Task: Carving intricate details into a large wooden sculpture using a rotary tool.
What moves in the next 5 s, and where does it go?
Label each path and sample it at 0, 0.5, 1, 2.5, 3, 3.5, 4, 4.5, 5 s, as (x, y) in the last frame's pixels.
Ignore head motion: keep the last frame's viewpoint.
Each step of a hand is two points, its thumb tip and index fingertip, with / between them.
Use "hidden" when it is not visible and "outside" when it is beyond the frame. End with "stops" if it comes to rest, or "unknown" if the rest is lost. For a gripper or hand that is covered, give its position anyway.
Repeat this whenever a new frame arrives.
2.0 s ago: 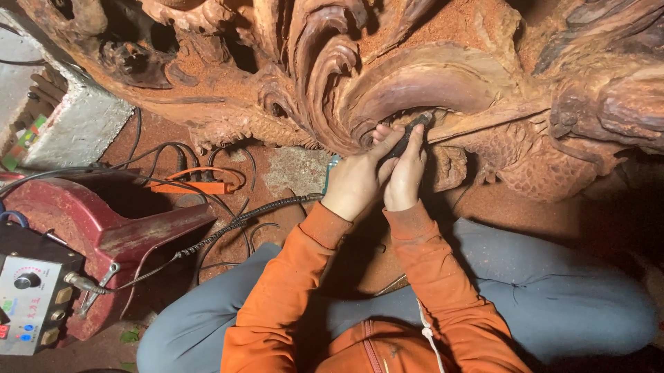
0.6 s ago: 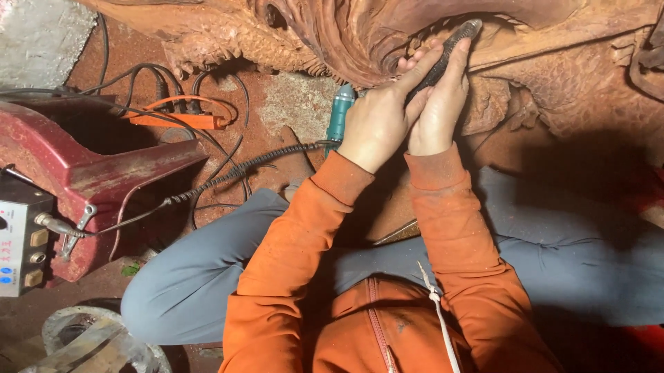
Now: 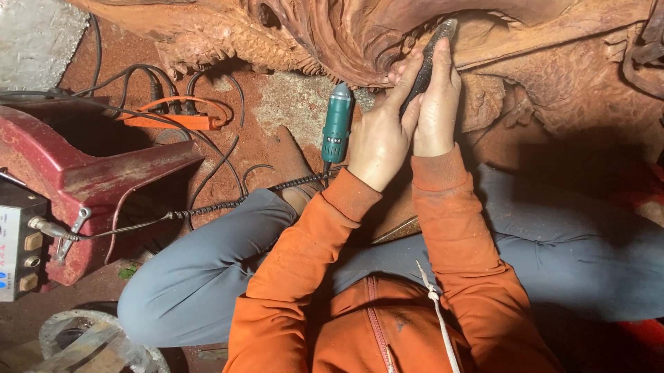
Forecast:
black rotary carving handpiece: (426, 66) (431, 65) (423, 68) (433, 62) (446, 61) (450, 54) (438, 62) (439, 62) (446, 58)
left hand: (418, 103)/(413, 59) (419, 104)/(416, 60) (419, 107)/(410, 64) (417, 95)/(422, 51) (424, 78)/(445, 40) (431, 83)/(441, 36) (412, 78)/(422, 52) (415, 71)/(432, 57) (416, 54)/(410, 59)
right hand: (447, 44)/(416, 56) (450, 46)/(418, 51) (439, 45)/(411, 57) (458, 48)/(421, 50) (476, 54)/(429, 38) (474, 48)/(430, 36) (471, 50)/(412, 44) (470, 46)/(434, 39) (479, 41)/(439, 43)

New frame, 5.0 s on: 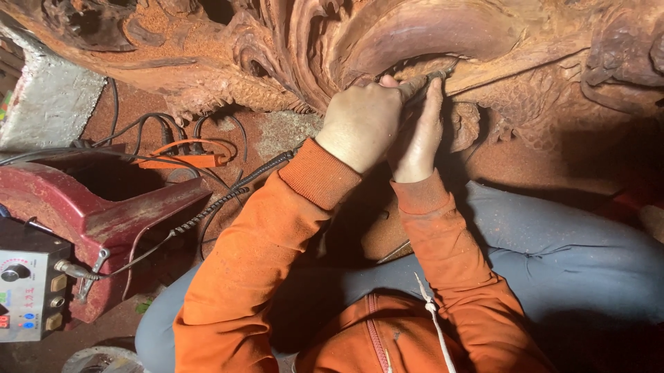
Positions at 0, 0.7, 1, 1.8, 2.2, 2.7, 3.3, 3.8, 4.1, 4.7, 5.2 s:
black rotary carving handpiece: (415, 94) (411, 96) (411, 96) (408, 96) (406, 99) (403, 99) (408, 96) (402, 99) (398, 100) (400, 101) (414, 95)
left hand: (388, 93)/(384, 97) (384, 94)/(384, 98) (385, 94)/(391, 98) (382, 90)/(382, 100) (383, 91)/(379, 105) (380, 93)/(378, 105) (388, 91)/(389, 100) (385, 98)/(385, 101) (380, 101)/(378, 107) (375, 97)/(367, 111) (385, 95)/(389, 93)
right hand: (441, 80)/(409, 82) (434, 81)/(406, 77) (434, 81)/(406, 74) (432, 86)/(405, 78) (430, 84)/(403, 77) (427, 87)/(401, 83) (432, 80)/(405, 77) (425, 86)/(404, 83) (416, 88)/(402, 87) (422, 86)/(401, 82) (436, 82)/(408, 77)

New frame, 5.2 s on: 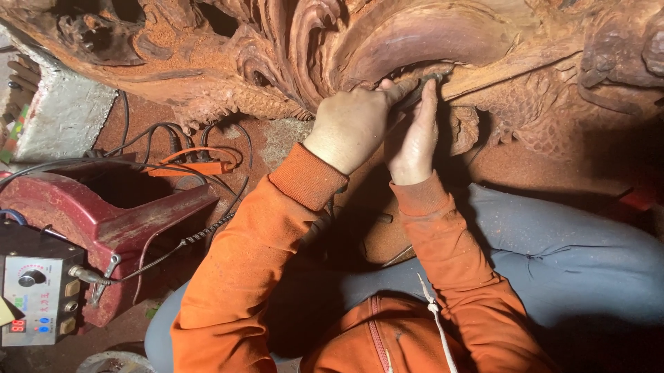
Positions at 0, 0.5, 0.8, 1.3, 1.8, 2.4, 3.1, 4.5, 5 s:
black rotary carving handpiece: (411, 96) (409, 97) (404, 97) (404, 98) (414, 96) (422, 93) (413, 112) (474, 138) (470, 99)
left hand: (382, 97)/(386, 95) (392, 114)/(396, 94) (391, 115)/(392, 96) (388, 119)/(395, 88) (399, 125)/(408, 88) (405, 118)/(416, 87) (399, 140)/(401, 104) (479, 159)/(533, 181) (514, 131)/(499, 113)
right hand: (432, 83)/(405, 78) (433, 82)/(409, 75) (429, 81)/(408, 74) (427, 83)/(405, 78) (438, 82)/(404, 84) (446, 80)/(408, 84) (428, 91)/(395, 101) (462, 132)/(485, 145) (449, 98)/(486, 98)

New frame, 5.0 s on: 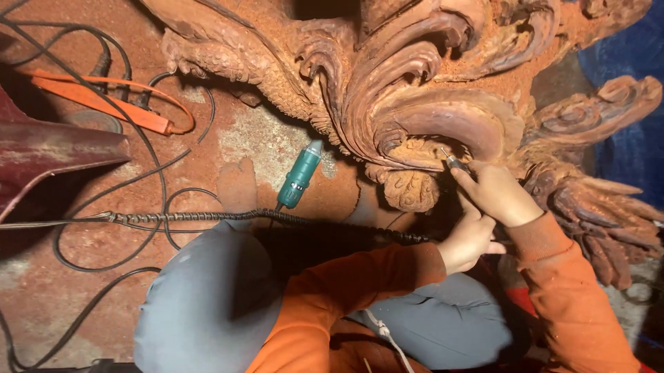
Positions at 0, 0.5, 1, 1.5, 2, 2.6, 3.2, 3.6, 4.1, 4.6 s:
black rotary carving handpiece: (464, 178) (462, 175) (465, 174) (475, 174) (467, 172) (462, 172) (465, 181) (426, 206) (428, 192) (430, 189)
left hand: (498, 214)/(472, 196) (496, 204)/(480, 192) (492, 200)/(488, 189) (503, 211)/(489, 196) (498, 205)/(489, 187) (501, 194)/(495, 178) (503, 228)/(503, 217) (445, 251)/(437, 230) (438, 241)/(416, 196) (428, 234)/(421, 196)
right hand: (456, 172)/(469, 182) (455, 168)/(474, 177) (456, 167)/(476, 174) (467, 165)/(485, 173) (460, 164)/(477, 170) (455, 167)/(469, 166) (457, 178)/(472, 182) (417, 204)/(426, 205) (421, 190)/(431, 200) (426, 187)/(433, 189)

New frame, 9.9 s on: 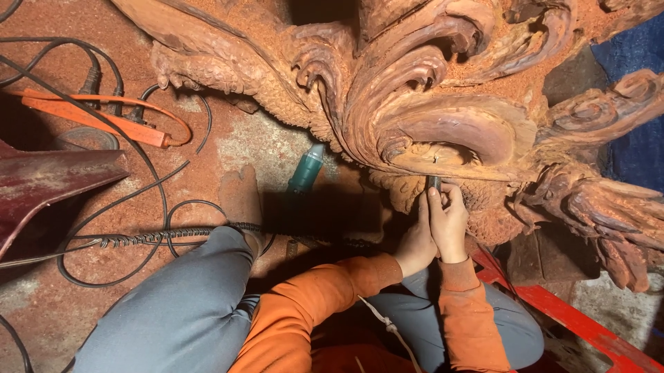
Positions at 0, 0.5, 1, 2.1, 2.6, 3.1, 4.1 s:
black rotary carving handpiece: (433, 192) (434, 191) (439, 194) (433, 201) (431, 201) (429, 201) (411, 200)
left hand: (436, 241)/(424, 195) (436, 242)/(425, 193) (436, 232)/(432, 189) (434, 222)/(435, 189) (438, 225)/(431, 201) (437, 220)/(430, 205) (415, 220)/(424, 193)
right hand: (432, 189)/(435, 187) (432, 190)/(437, 189) (441, 188)/(442, 190) (442, 186)/(443, 192) (438, 187)/(439, 193) (436, 186)/(437, 192) (414, 179)/(416, 185)

